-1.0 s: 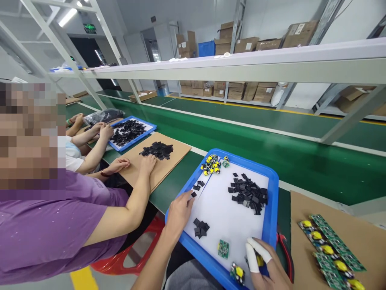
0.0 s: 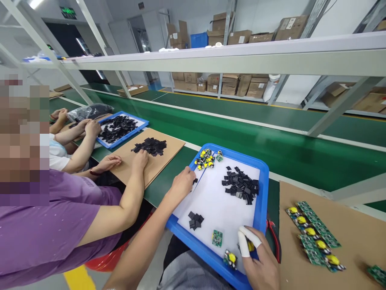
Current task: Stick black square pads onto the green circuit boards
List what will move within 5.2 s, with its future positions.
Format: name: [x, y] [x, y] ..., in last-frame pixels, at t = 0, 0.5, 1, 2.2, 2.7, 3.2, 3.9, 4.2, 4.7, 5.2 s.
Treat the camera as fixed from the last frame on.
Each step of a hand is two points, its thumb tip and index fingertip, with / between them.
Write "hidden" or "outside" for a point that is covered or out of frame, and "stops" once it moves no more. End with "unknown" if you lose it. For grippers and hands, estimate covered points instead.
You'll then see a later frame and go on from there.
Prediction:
green circuit board with yellow part: [217, 238] [217, 238] [217, 238] [217, 238] [217, 238] [216, 233] [216, 207] [216, 206] [200, 211] [188, 214]
black square pad: [195, 180] [189, 191] [189, 191] [189, 191] [189, 191] [190, 187] [216, 202] [225, 200] [220, 206] [213, 213]
black square pad: hidden hidden hidden [185, 201] [189, 214] stops
left hand: [190, 177]/[194, 182] [179, 204]/[184, 205] [190, 212]/[193, 214] [183, 200]/[185, 200] [184, 203]/[189, 194] [188, 191]/[191, 191] [212, 201]/[214, 191] [213, 212]/[222, 198] [204, 216]/[205, 200] [189, 219]/[192, 204]
right hand: [242, 239]/[241, 230] [244, 240]/[243, 231] [247, 244]/[244, 234] [231, 249]/[219, 244] [226, 239]/[222, 236] [229, 246]/[221, 236] [221, 205]/[216, 201] [227, 203]/[226, 200] [221, 207]/[218, 202] unknown

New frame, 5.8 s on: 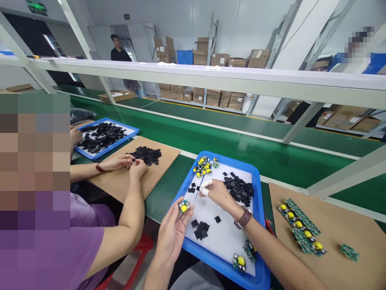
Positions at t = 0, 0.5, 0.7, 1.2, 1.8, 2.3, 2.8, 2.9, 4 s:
green circuit board with yellow part: [184, 207] [190, 205] [189, 201] [190, 202] [190, 204] [190, 205] [189, 203] [189, 203] [178, 220]
left hand: [179, 204]/[183, 199] [193, 207]/[190, 195] [188, 203]/[188, 195] [188, 204]/[188, 194] [190, 201]/[192, 199] [190, 201]/[189, 202] [190, 201]/[188, 202] [190, 201]/[188, 202] [177, 220]/[179, 217]
right hand: [197, 186]/[198, 186] [199, 198]/[199, 194] [196, 198]/[196, 196] [196, 201]/[193, 199] [194, 201]/[190, 200] [192, 199]/[192, 199] [185, 193]/[190, 198] [185, 193]/[190, 197] [228, 221]/[221, 219]

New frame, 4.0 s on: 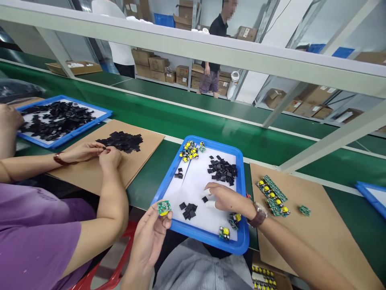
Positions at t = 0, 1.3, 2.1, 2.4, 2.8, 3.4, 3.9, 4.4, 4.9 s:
green circuit board with yellow part: [163, 208] [184, 201] [186, 205] [191, 201] [191, 202] [188, 206] [187, 204] [181, 201] [180, 201]
black square pad: [205, 199] [194, 198] [197, 203] [200, 203] [200, 202] [198, 201] [199, 197] [197, 198] [197, 199]
left hand: [162, 208]/[164, 204] [193, 197]/[193, 198] [195, 205]/[197, 202] [197, 203]/[201, 205] [200, 199]/[200, 200] [196, 201]/[199, 206] [192, 201]/[194, 196] [188, 203]/[182, 191] [187, 203]/[180, 192]
right hand: [214, 201]/[207, 201] [194, 205]/[193, 197] [201, 204]/[198, 201] [204, 207]/[198, 198] [203, 204]/[200, 200] [200, 201]/[199, 196] [200, 197]/[200, 193] [199, 198]/[198, 195] [198, 199]/[198, 195]

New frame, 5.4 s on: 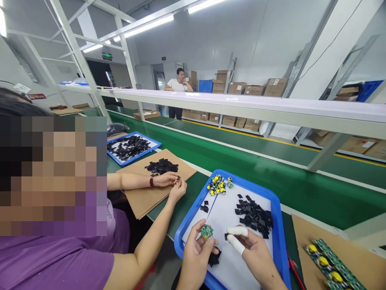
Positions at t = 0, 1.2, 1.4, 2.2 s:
green circuit board with yellow part: [207, 232] [193, 182] [201, 194] [219, 254]
black square pad: [226, 236] [231, 240] [233, 243] [234, 258]
left hand: [214, 236]/[207, 221] [201, 179]/[177, 174] [209, 195]/[196, 183] [226, 265]/[225, 249]
right hand: [227, 236]/[227, 231] [231, 241]/[231, 236] [234, 243]/[234, 238] [243, 259]/[231, 252]

